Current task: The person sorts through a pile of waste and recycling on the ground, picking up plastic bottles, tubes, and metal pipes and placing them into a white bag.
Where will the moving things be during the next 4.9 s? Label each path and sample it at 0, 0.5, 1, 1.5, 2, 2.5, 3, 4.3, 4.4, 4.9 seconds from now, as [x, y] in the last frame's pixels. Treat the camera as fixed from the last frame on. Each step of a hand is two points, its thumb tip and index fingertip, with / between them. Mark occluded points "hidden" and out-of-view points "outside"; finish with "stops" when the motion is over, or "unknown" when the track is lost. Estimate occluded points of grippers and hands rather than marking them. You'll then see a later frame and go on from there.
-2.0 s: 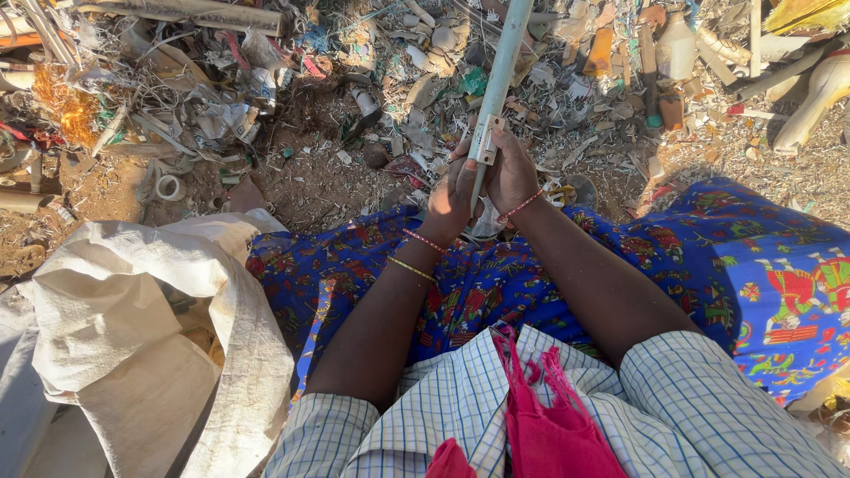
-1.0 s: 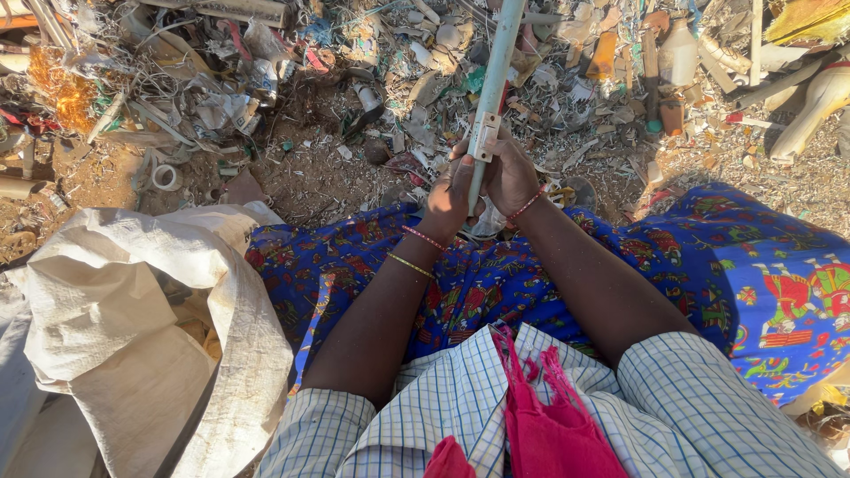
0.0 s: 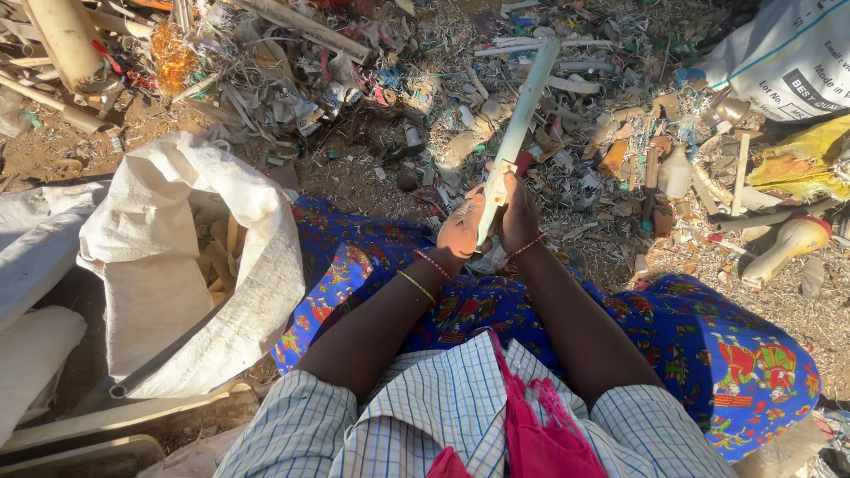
long pale blue pipe: [518, 130] [409, 84] [100, 290] [117, 344] hidden hidden hidden hidden hidden hidden
yellow tube piece with dark spots: [614, 157] [614, 157] [614, 157] [614, 157] [614, 157] [614, 157] [623, 134] [475, 144] [482, 136] [452, 96]
left hand: [478, 199]/[492, 190] [388, 226]/[387, 194] [102, 310]/[63, 287] [238, 256]/[217, 222] [505, 218]/[499, 196] [511, 227]/[496, 211] [513, 229]/[498, 213] [491, 205]/[476, 203] [495, 201]/[479, 197] [473, 163]/[454, 160]
right hand: [516, 177]/[492, 167] [432, 174]/[400, 140] [157, 293]/[116, 244] [366, 220]/[359, 205] [479, 254]/[491, 246] [583, 208]/[591, 193] [621, 191]/[632, 162] [565, 208]/[558, 205] [562, 206]/[557, 203] [486, 210]/[493, 194]

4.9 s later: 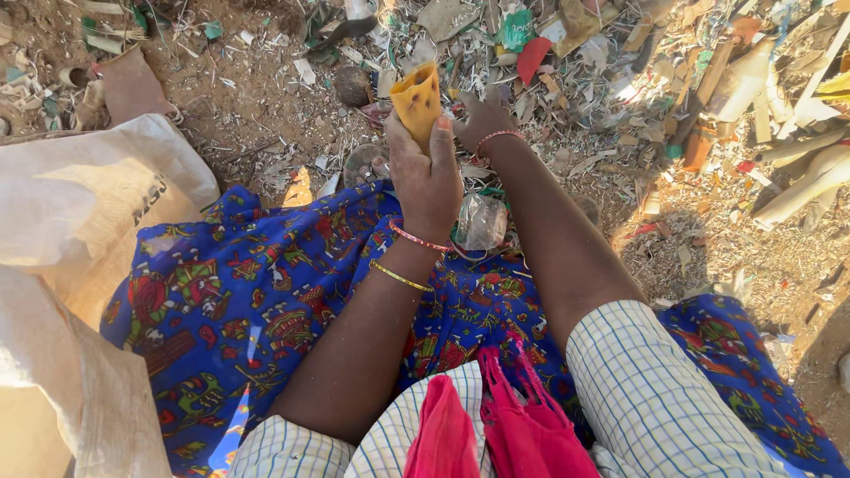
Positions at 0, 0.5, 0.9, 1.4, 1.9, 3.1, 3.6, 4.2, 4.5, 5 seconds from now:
yellow tube piece with dark spots: [418, 104] [398, 106] [427, 120] [434, 124] [447, 117] [455, 118] [460, 129] [365, 104] [368, 105] [381, 117]
left hand: [444, 119]/[407, 97] [428, 117]/[400, 100] [450, 129]/[426, 117] [454, 138]/[433, 127] [464, 136]/[433, 110] [469, 140]/[446, 119] [473, 148]/[452, 131] [389, 116]/[363, 102] [392, 116]/[367, 101] [414, 123]/[388, 105]
right hand: [450, 126]/[459, 95] [463, 174]/[484, 148] [476, 184]/[492, 174] [479, 170]/[491, 159] [519, 138]/[533, 121] [559, 126]/[563, 115] [546, 115]/[543, 121] [416, 126]/[409, 104] [429, 142]/[432, 119] [485, 184]/[500, 172]

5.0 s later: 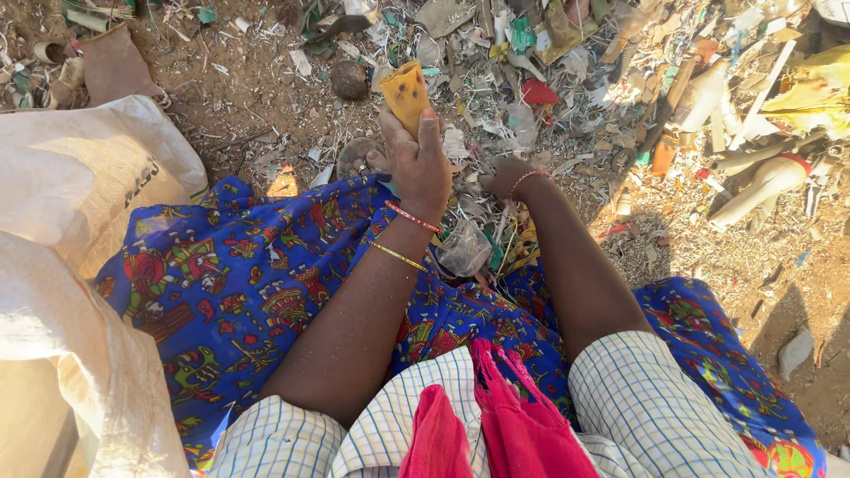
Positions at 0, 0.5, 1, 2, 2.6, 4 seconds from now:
yellow tube piece with dark spots: [406, 96] [419, 102] [426, 97] [427, 104] [441, 105] [455, 115]
left hand: [426, 111]/[400, 93] [436, 114]/[417, 98] [443, 112]/[427, 99] [444, 118]/[428, 107] [452, 122]/[433, 109] [462, 124]/[449, 120]
right hand: [479, 182]/[493, 171] [439, 204]/[439, 191] [505, 121]/[499, 114] [542, 220]/[535, 193] [524, 132]/[540, 120] [504, 134]/[510, 141]

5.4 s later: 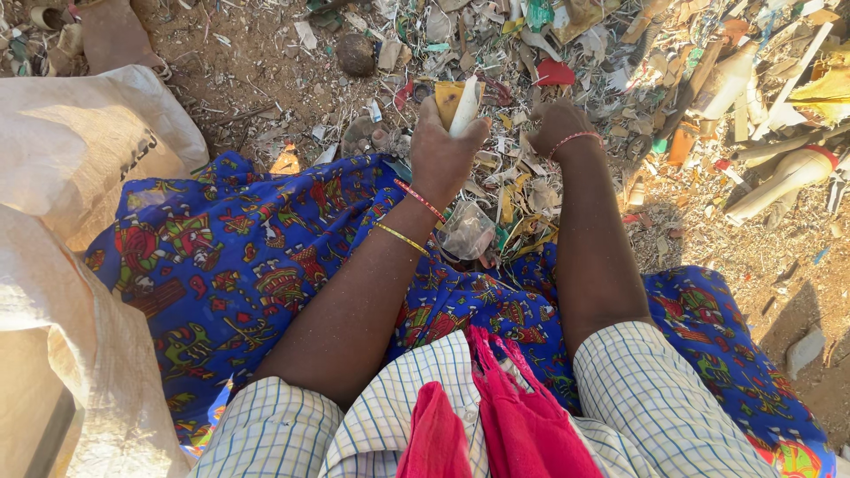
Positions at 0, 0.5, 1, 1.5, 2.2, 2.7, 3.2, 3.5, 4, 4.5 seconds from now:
yellow tube piece with dark spots: [449, 101] [432, 97] [455, 104] [453, 104] [456, 109] [452, 112] [457, 111] [484, 111] [477, 111] [468, 96]
cream plastic tube piece: [465, 108] [452, 103] [468, 110] [464, 112] [469, 117] [464, 116] [466, 115] [463, 116] [456, 116] [445, 118]
red plastic fragment: [555, 73] [555, 73] [555, 73] [559, 75] [603, 100] [628, 96] hidden hidden hidden hidden
thin cream plastic strip: hidden hidden [437, 89] [428, 87] [433, 93] [430, 98] [435, 93] [442, 94] [436, 95] [419, 78]
left hand: [488, 122]/[454, 108] [476, 110]/[439, 100] [496, 120]/[465, 103] [489, 121]/[457, 107] [489, 127]/[458, 119] [489, 124]/[458, 116] [492, 124]/[462, 118] [492, 125]/[478, 115] [483, 121]/[467, 121] [479, 112]/[456, 92]
right hand: [527, 137]/[530, 122] [457, 129]/[466, 115] [493, 115]/[482, 118] [531, 119]/[534, 91] [618, 94]/[615, 90] [660, 95]/[645, 78] [580, 123]/[579, 111] [558, 127]/[553, 125] outside/[841, 52] [537, 179]/[535, 176]

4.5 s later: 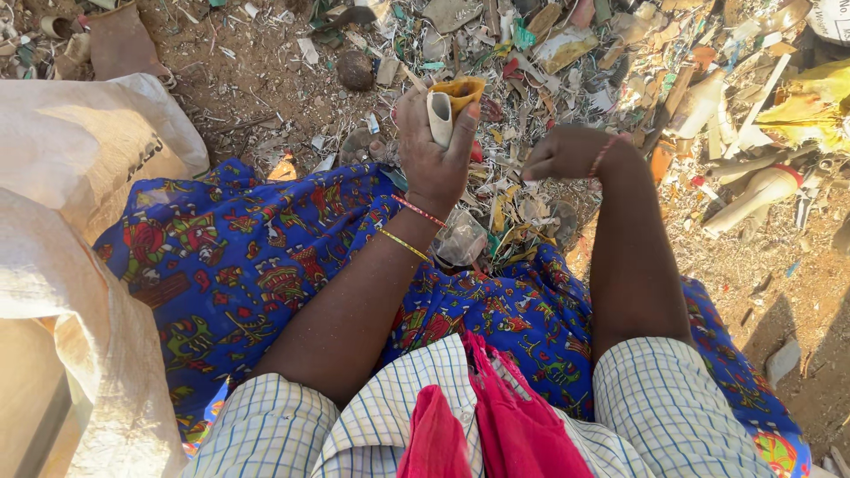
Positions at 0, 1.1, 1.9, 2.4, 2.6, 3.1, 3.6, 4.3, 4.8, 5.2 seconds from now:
yellow tube piece with dark spots: [461, 97] [468, 120] [485, 123] [457, 115] [461, 124] [467, 125] [465, 127] [463, 134] stops
cream plastic tube piece: [440, 118] [445, 119] [461, 127] [437, 121] [443, 121] [449, 122] stops
grey-white plastic tube piece: hidden hidden [512, 142] [465, 121] [469, 122] [474, 125] stops
thin cream plastic strip: [414, 80] [424, 94] [418, 101] [415, 105] [419, 105] [423, 107] stops
left hand: [472, 112]/[449, 94] [474, 119]/[459, 113] [495, 133]/[476, 125] [481, 134]/[448, 112] [480, 136]/[449, 114] [484, 141]/[450, 116] [483, 141]/[451, 123] [486, 143]/[454, 121] stops
right hand: [528, 179]/[526, 177] [498, 158]/[486, 145] [509, 139]/[508, 130] [550, 46]/[546, 50] [514, 89]/[514, 62] [550, 109]/[544, 101] [561, 83]/[577, 96] [530, 110]/[539, 105] [580, 75]/[580, 61] [569, 76]/[576, 85]

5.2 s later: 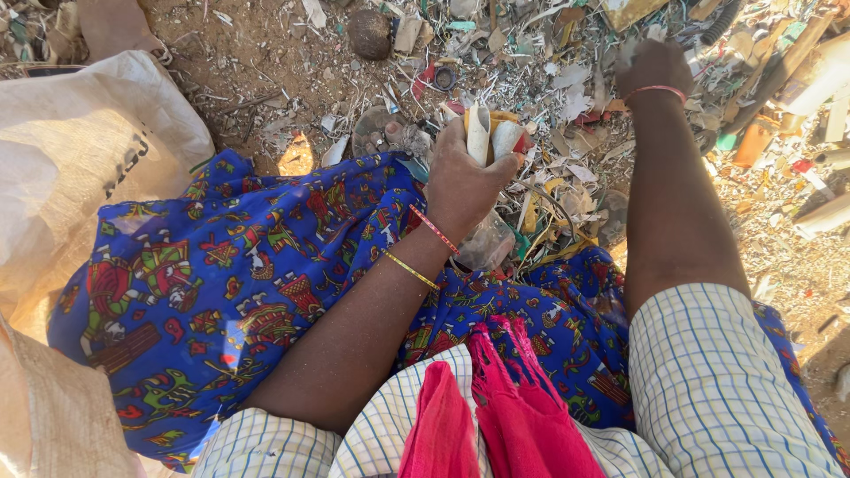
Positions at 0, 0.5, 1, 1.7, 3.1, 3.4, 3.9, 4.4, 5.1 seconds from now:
yellow tube piece with dark spots: [499, 122] [510, 114] [509, 113] [491, 100] hidden [18, 264] stops
left hand: [519, 159]/[481, 121] [522, 161]/[487, 131] [518, 163]/[481, 125] [512, 154]/[472, 120] outside outside [546, 135]/[518, 74] [507, 140]/[492, 96] [504, 134]/[484, 99]
right hand: [630, 52]/[638, 63] [593, 141]/[601, 154] [609, 94]/[615, 84] [590, 104]/[602, 93] [29, 349]/outside [481, 129]/[470, 81] [587, 77]/[591, 66] [516, 104]/[514, 88] [499, 140]/[523, 143]

